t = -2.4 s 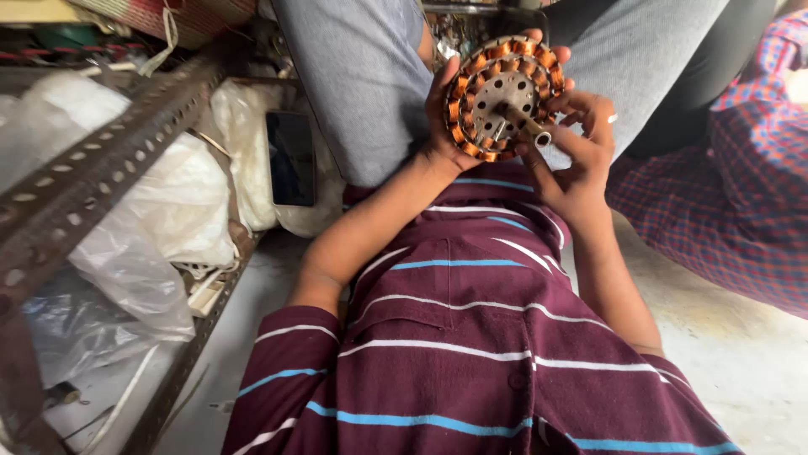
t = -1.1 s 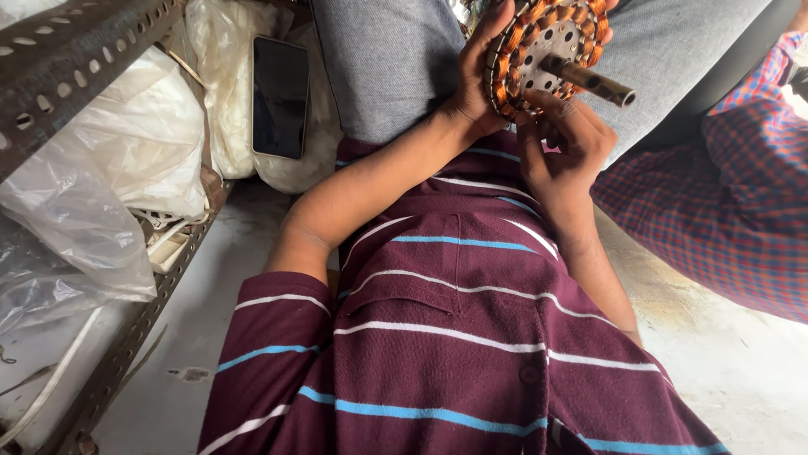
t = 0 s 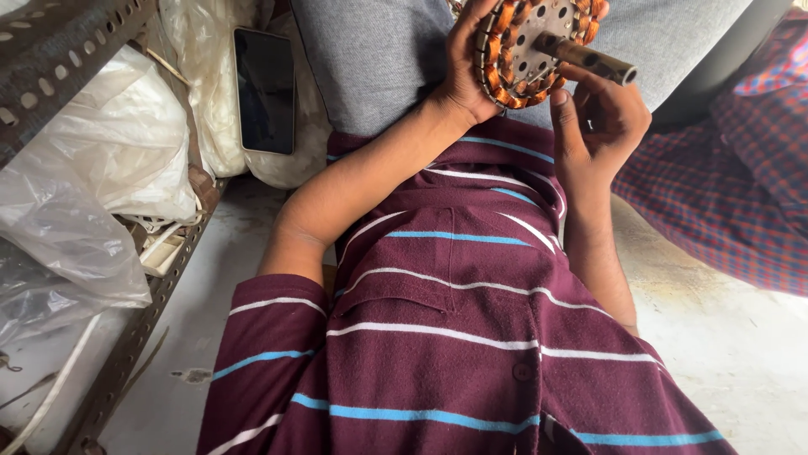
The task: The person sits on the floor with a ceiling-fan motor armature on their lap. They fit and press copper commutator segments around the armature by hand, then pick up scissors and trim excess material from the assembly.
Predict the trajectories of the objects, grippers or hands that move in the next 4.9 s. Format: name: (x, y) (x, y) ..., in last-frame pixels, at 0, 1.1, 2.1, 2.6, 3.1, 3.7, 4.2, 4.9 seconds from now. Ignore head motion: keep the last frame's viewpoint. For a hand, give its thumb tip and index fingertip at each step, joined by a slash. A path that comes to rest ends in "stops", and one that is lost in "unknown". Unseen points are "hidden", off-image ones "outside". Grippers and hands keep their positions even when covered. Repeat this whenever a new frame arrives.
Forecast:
copper-wound fan armature with shaft: (539, 43) (542, 33) (604, 83) outside outside outside outside outside
left hand: (480, 1)/outside outside outside outside outside outside outside outside
right hand: (554, 87)/(567, 73) (521, 83)/(550, 74) (707, 36)/(736, 12) outside outside outside outside outside

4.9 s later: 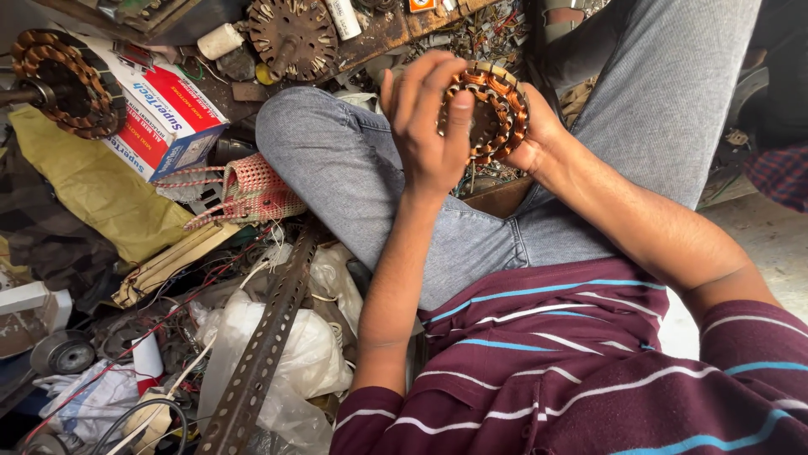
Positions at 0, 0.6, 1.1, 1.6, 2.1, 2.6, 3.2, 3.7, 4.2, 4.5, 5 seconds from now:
copper-wound fan armature with shaft: (485, 111) (512, 51) (518, 15) outside (553, 20) (599, 66) (579, 55) (561, 51) stops
red and cream woven bag: (261, 190) (261, 190) (261, 190) (261, 190) (261, 190) (261, 190) (284, 171) (257, 188) (224, 223) (225, 229) (226, 243)
left hand: (462, 90)/(459, 63) (509, 76)/outside (532, 33)/outside outside (640, 44)/(620, 8) (327, 189)/(324, 186) (294, 135)/(288, 135) (258, 176)/(255, 174) (223, 224)/(223, 205) (266, 235)/(252, 198) (293, 169)/(292, 167)
right hand: (486, 76)/(467, 81) outside outside outside (680, 32)/(632, 14) (669, 23)/(606, 11) (612, 31)/(589, 36) (597, 26)/(571, 35) (588, 25)/(570, 40) (596, 20)/(561, 42) (590, 11)/(558, 29)

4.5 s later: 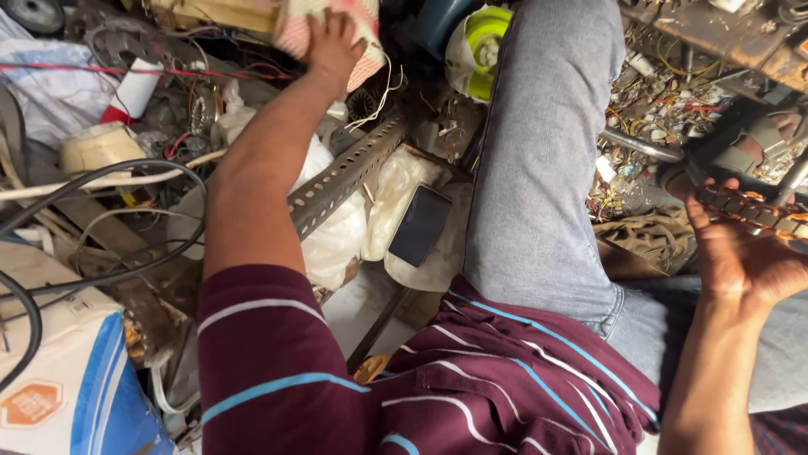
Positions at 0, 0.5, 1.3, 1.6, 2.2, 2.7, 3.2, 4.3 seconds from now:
copper-wound fan armature with shaft: (755, 210) (766, 215) (762, 215) (772, 224) outside outside (615, 405) (615, 409)
blue plastic spool: (437, 25) (437, 25) (419, 41) (429, 102) (591, 400) (635, 311) (610, 326) (592, 302)
left hand: (345, 76)/(368, 31) (413, 45)/(412, 41) (388, 41)/(411, 36) (390, 111)/(412, 101) (551, 320)/(558, 283) (617, 278)/(632, 265) (573, 317)/(599, 286) (577, 427)/(617, 364)
right hand: outside/(778, 213) outside/(795, 204) outside/(791, 212) outside/(796, 215) outside outside (548, 373)/(666, 411) outside/(676, 402)

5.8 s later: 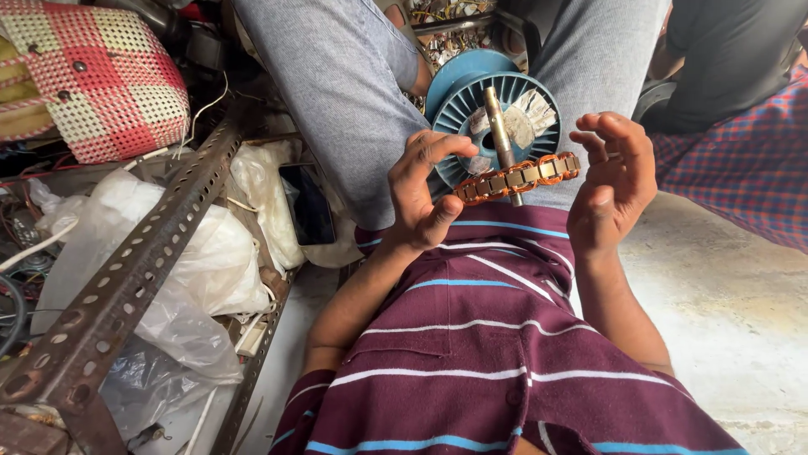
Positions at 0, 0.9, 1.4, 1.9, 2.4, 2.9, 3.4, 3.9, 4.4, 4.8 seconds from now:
copper-wound fan armature with shaft: (516, 178) (493, 212) stops
black smartphone: (307, 203) (294, 211) (287, 215) (303, 219) stops
left hand: (455, 206)/(468, 144) (231, 209)/(231, 196) (278, 242)/(255, 228) (255, 217)/(253, 202) (246, 212)/(241, 201) (251, 211)/(247, 210) (253, 204)/(252, 204) (266, 207)/(261, 204) (255, 204)/(254, 203) (262, 199)/(259, 197)

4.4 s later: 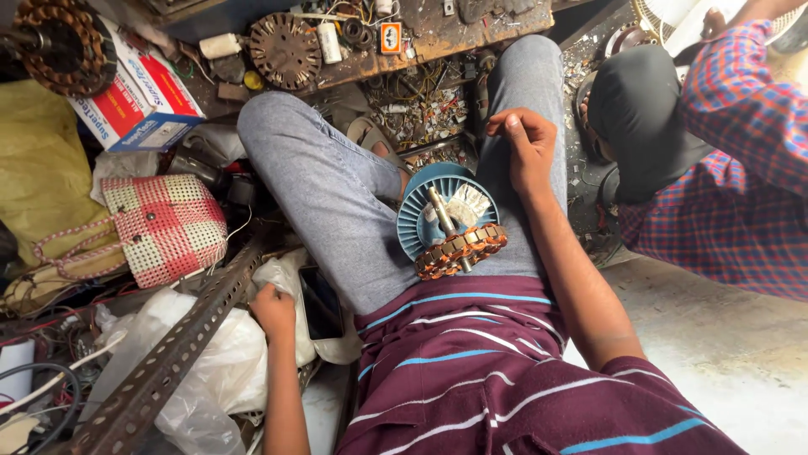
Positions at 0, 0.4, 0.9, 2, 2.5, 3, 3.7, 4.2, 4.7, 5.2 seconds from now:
small white insulation piece: hidden hidden hidden hidden hidden hidden (284, 248) (444, 17) outside outside
left hand: (281, 292)/(280, 292) (286, 287)/(284, 286) (289, 290)/(285, 290) (286, 292)/(285, 293) (294, 292)/(289, 288) (289, 294)/(286, 294) (284, 246)/(281, 234) (449, 24)/(445, 11) outside (442, 0)/outside
right hand: (511, 117)/(494, 122) (514, 117)/(495, 123) (520, 114)/(498, 120) (520, 112)/(497, 119) (519, 111)/(497, 121) (519, 110)/(495, 123) (511, 101)/(492, 112) outside outside outside

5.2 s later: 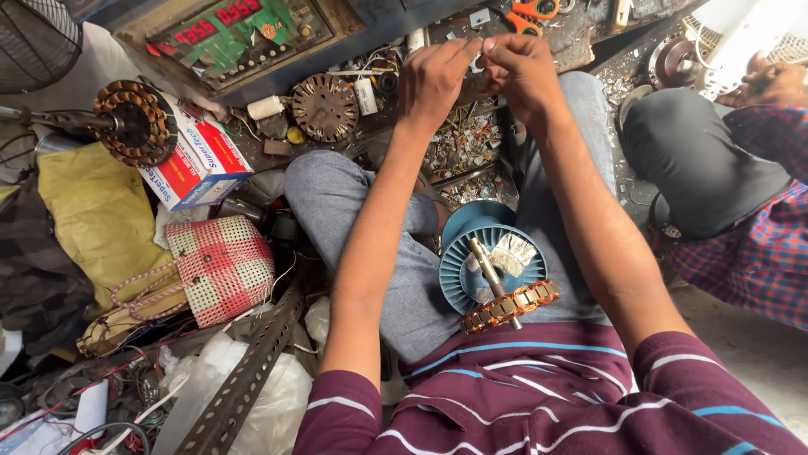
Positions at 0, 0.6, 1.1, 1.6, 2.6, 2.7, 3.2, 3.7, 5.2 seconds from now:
small white insulation piece: (481, 48) (482, 45) (481, 41) (482, 41) (422, 148) (423, 148) (433, 149) (440, 150) (440, 142)
orange-handled scissors: (526, 15) hidden hidden hidden (514, 20) (514, 20) (498, 174) (474, 189) (475, 179)
left hand: (465, 56)/(478, 38) (477, 48)/(478, 41) (467, 41)/(457, 34) (479, 48)/(476, 37) (414, 147)/(424, 151) (414, 148)/(426, 151) (429, 148)/(436, 148) (431, 150)/(436, 149) (432, 141)/(443, 140)
right hand: (488, 43)/(486, 51) (484, 44)/(490, 35) (493, 34)/(503, 38) (487, 39)/(514, 24) (524, 29)/(520, 16) (525, 36)/(523, 23) (496, 197)/(480, 166) (478, 219)/(459, 176) (473, 205)/(462, 173)

